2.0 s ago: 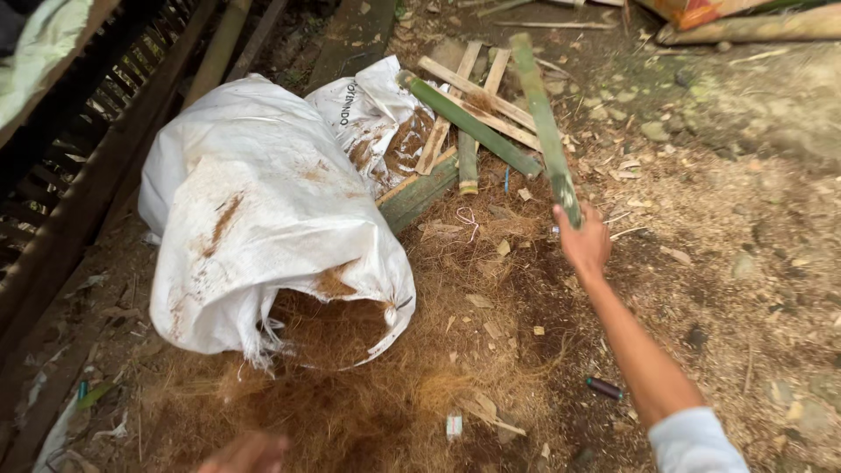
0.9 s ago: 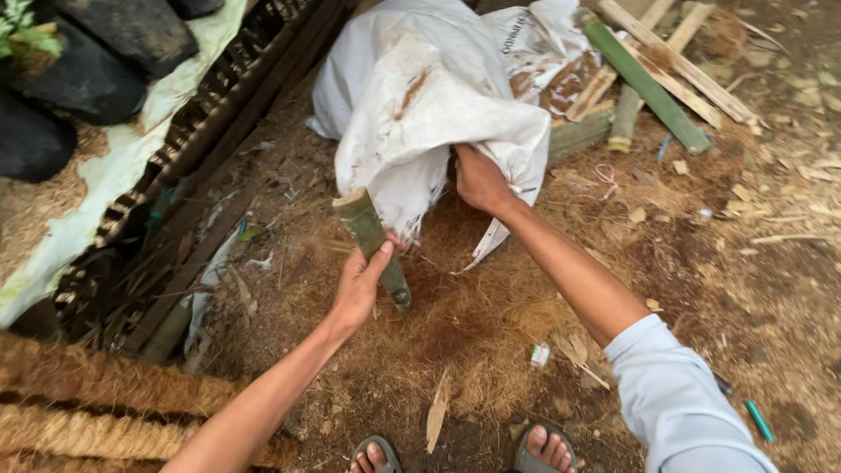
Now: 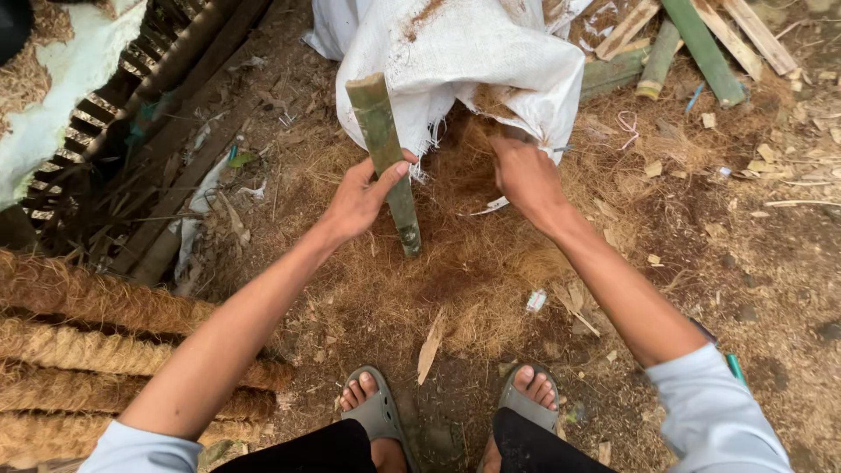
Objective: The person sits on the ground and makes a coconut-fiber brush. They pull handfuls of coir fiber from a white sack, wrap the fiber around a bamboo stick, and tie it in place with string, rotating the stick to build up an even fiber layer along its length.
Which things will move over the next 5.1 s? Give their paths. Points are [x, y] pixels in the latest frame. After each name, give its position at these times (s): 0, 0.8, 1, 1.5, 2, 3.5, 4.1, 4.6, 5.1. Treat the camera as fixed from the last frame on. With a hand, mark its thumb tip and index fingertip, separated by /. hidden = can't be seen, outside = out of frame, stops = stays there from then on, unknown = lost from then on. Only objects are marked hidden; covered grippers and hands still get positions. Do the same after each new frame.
green bamboo stick: [389, 168] [425, 167] [430, 167] [438, 179] [449, 169] [443, 171] [434, 175] [447, 182] [458, 192]
golden coir fiber tuft: [484, 151] [519, 227] [532, 185] [505, 163] [508, 153] [506, 146] [503, 152] [512, 169] [592, 41]
left hand: [403, 171]/[413, 161] [448, 165]/[451, 166] [467, 155]/[466, 168] [485, 168]/[469, 173] [490, 149]/[483, 142] [491, 156]/[483, 137] [479, 155]/[470, 147] [493, 178]/[485, 164] [498, 175]/[499, 179]
right hand: [516, 153]/[497, 136] [554, 241]/[541, 219] [550, 194]/[548, 178] [526, 140]/[518, 117] [541, 172]/[527, 138] [527, 126]/[546, 85] [517, 172]/[529, 127] [498, 195]/[500, 148] [564, 83]/[568, 61]

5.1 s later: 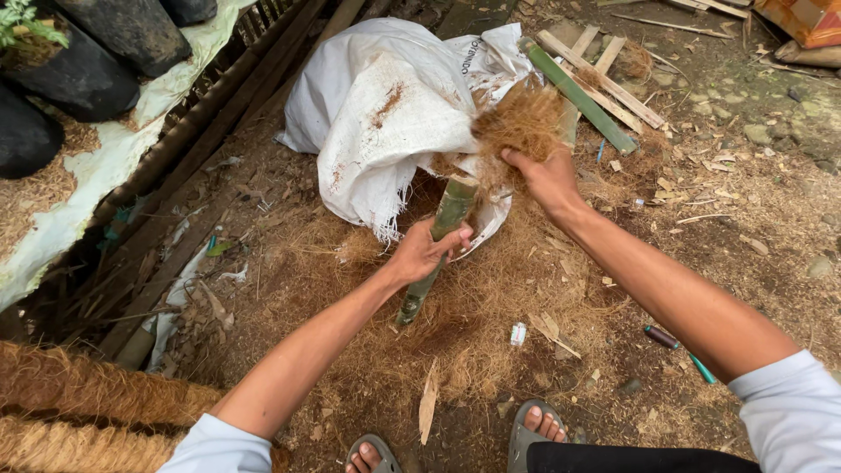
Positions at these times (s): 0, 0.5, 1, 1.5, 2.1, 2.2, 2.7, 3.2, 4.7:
green bamboo stick: [434, 252] [434, 255] [429, 258] [425, 259] [424, 260] [423, 261] [411, 250] [404, 255] [383, 277]
golden coir fiber tuft: [520, 127] [463, 186] [450, 196] [442, 213] [443, 205] [443, 209] [421, 194] [407, 197] [358, 231]
left hand: [466, 234]/[467, 238] [469, 236]/[463, 253] [450, 226]/[458, 233] [428, 179]/[432, 124] [475, 222]/[482, 180] [470, 224]/[477, 200] [447, 188]/[448, 181] [438, 199]/[435, 190] [399, 230]/[395, 236]
right hand: [506, 158]/[506, 142] [467, 182]/[451, 171] [498, 164]/[442, 170] [448, 206]/[432, 175] [451, 213]/[443, 179] [451, 213]/[449, 175] [437, 272]/[445, 251] [509, 307]/[513, 320] [436, 283]/[426, 273]

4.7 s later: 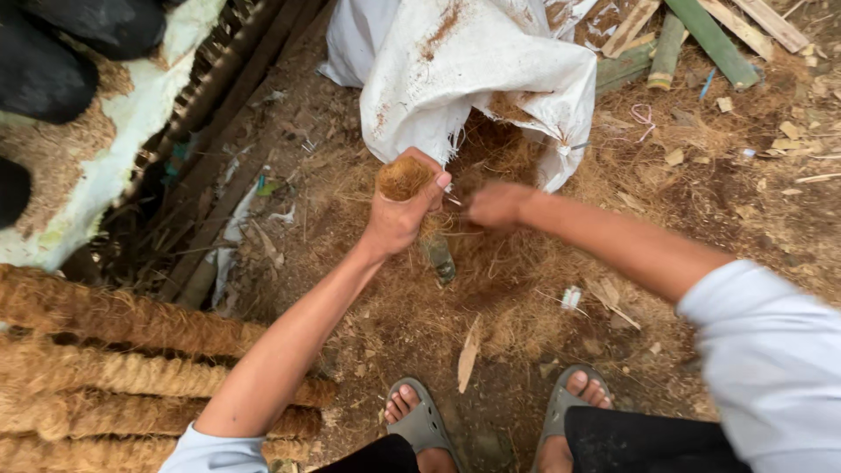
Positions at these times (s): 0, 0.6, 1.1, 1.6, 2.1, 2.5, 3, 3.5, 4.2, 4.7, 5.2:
green bamboo stick: [430, 234] [444, 220] [439, 218] [450, 214] [446, 203] [442, 207] [454, 209] [446, 209] [439, 203] [434, 200] [442, 198]
golden coir fiber tuft: [403, 181] [439, 153] [427, 147] [451, 138] [441, 117] [435, 124] [458, 134] [444, 129] [424, 123] [412, 115] [428, 109]
brown coir fiber tuft: hidden [515, 171] [512, 141] [518, 165] [513, 159] [509, 153] [513, 162] [519, 137] [503, 125] [496, 152] [454, 170]
left hand: [449, 181]/[444, 187] [474, 157]/[466, 172] [466, 147]/[453, 164] [489, 150]/[480, 147] [469, 135]/[467, 122] [482, 160]/[467, 120] [499, 175]/[489, 135] [491, 168]/[473, 129] [461, 137]/[453, 153] [433, 104]/[440, 138] [445, 111]/[438, 97]
right hand: [486, 236]/[476, 224] [520, 182]/[520, 146] [554, 141]/[533, 112] [514, 172]/[524, 127] [524, 169]/[524, 154] [512, 138]/[512, 130] [496, 148]/[498, 119] [529, 100]/[531, 97] [518, 120]/[520, 83] [488, 157]/[519, 135] [444, 200]/[446, 162]

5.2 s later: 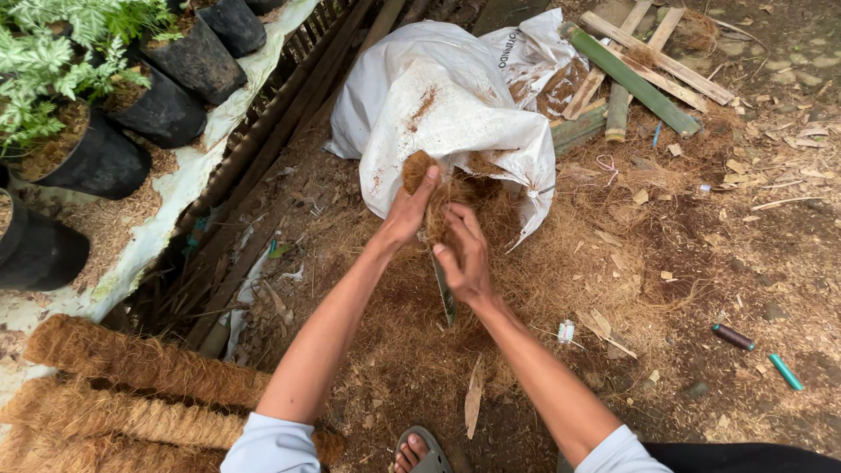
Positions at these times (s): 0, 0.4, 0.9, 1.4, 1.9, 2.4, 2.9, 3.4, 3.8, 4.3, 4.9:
green bamboo stick: [435, 247] [431, 247] [444, 248] [454, 241] [444, 247] [433, 252] [431, 246] [428, 254] stops
golden coir fiber tuft: [418, 173] [412, 174] [436, 179] [457, 175] [439, 180] [416, 183] [414, 174] [405, 188] [409, 190] [409, 187] [415, 196]
brown coir fiber tuft: [443, 221] [437, 213] [442, 219] [456, 213] [442, 219] [428, 226] [426, 219] [417, 225] hidden hidden hidden
left hand: [430, 173]/[426, 164] [426, 175]/[429, 182] [455, 192]/[450, 162] [482, 220]/[424, 182] [466, 201]/[436, 199] [439, 193]/[432, 187] [438, 187]/[432, 185] [429, 198]/[422, 194] [435, 196]/[421, 184] [435, 196]/[427, 192] [439, 205]/[431, 203]
right hand: [435, 247]/[436, 215] [427, 229]/[432, 221] [428, 230]/[448, 176] [430, 207]/[450, 188] [413, 239]/[437, 203] [451, 255]/[469, 219] [428, 269]/[422, 270] [469, 229]/[473, 214] [463, 216]/[486, 207] [473, 240]/[462, 215] [453, 170]/[450, 156]

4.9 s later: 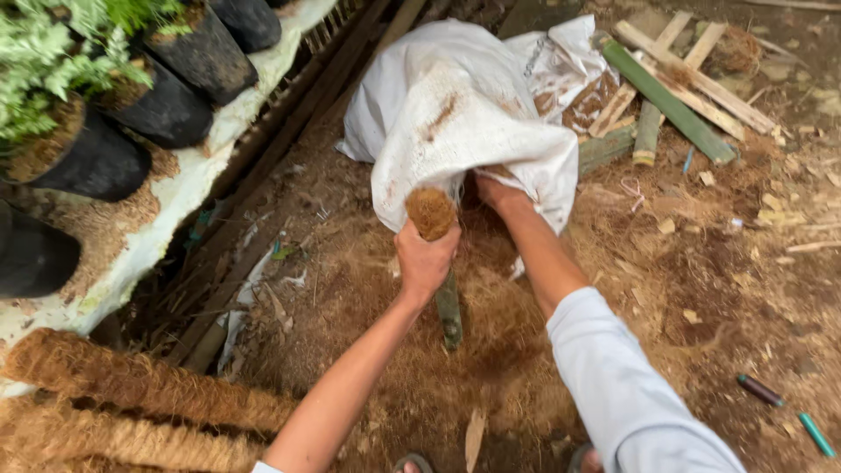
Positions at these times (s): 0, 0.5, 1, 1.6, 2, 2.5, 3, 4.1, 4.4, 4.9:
golden coir fiber tuft: [430, 213] [425, 209] [429, 199] [430, 199] [421, 198] [443, 204] [458, 213] [450, 218] stops
dark reddish-brown coir fiber clump: hidden hidden [502, 195] [542, 136] [512, 220] [507, 225] [512, 224] [503, 222] stops
left hand: [454, 225]/[446, 221] [449, 219]/[442, 213] [458, 206]/[449, 210] [464, 209]/[451, 212] [459, 210]/[437, 205] [474, 228]/[462, 228] [485, 240]/[476, 240] [481, 245]/[473, 245] [481, 249]/[474, 238] [481, 247]/[470, 249]
right hand: [470, 184]/[467, 168] [480, 204]/[481, 205] [529, 182]/[526, 168] [577, 126]/[574, 115] [515, 218]/[536, 180] [501, 195]/[493, 189] [492, 234]/[483, 193] [480, 233]/[476, 213] [490, 212]/[490, 185] [496, 196]/[493, 175]

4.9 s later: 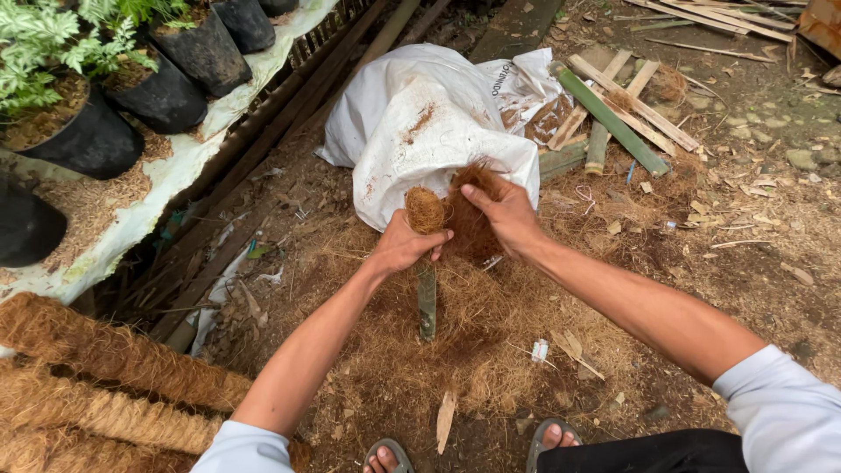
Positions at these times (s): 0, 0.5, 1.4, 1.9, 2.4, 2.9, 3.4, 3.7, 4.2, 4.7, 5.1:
green bamboo stick: [426, 269] [428, 265] [409, 261] [418, 257] [417, 261] [428, 262] [432, 263] [432, 265] [420, 265] [416, 270] [424, 266]
golden coir fiber tuft: [424, 210] [432, 208] [385, 186] [411, 186] [405, 189] [427, 195] [433, 198] [428, 200] [407, 202] [400, 211] [414, 202]
brown coir fiber tuft: [426, 246] [429, 244] [394, 217] [413, 215] [409, 218] [428, 223] hidden hidden hidden hidden hidden
left hand: [452, 234]/[442, 237] [455, 231]/[445, 222] [401, 224]/[404, 198] [420, 227]/[416, 180] [417, 229]/[412, 184] [431, 237]/[423, 185] [435, 233]/[407, 203] [448, 230]/[410, 215] [430, 227]/[397, 211] [425, 229]/[399, 214] [433, 231]/[402, 219]
right hand: [466, 188]/[462, 170] [478, 174]/[470, 166] [473, 217]/[478, 201] [420, 249]/[415, 229] [446, 259]/[426, 232] [414, 253]/[447, 218] [409, 248]/[437, 222] [437, 241]/[415, 230] [397, 263]/[428, 238] [409, 277]/[419, 236] [438, 285]/[419, 253]

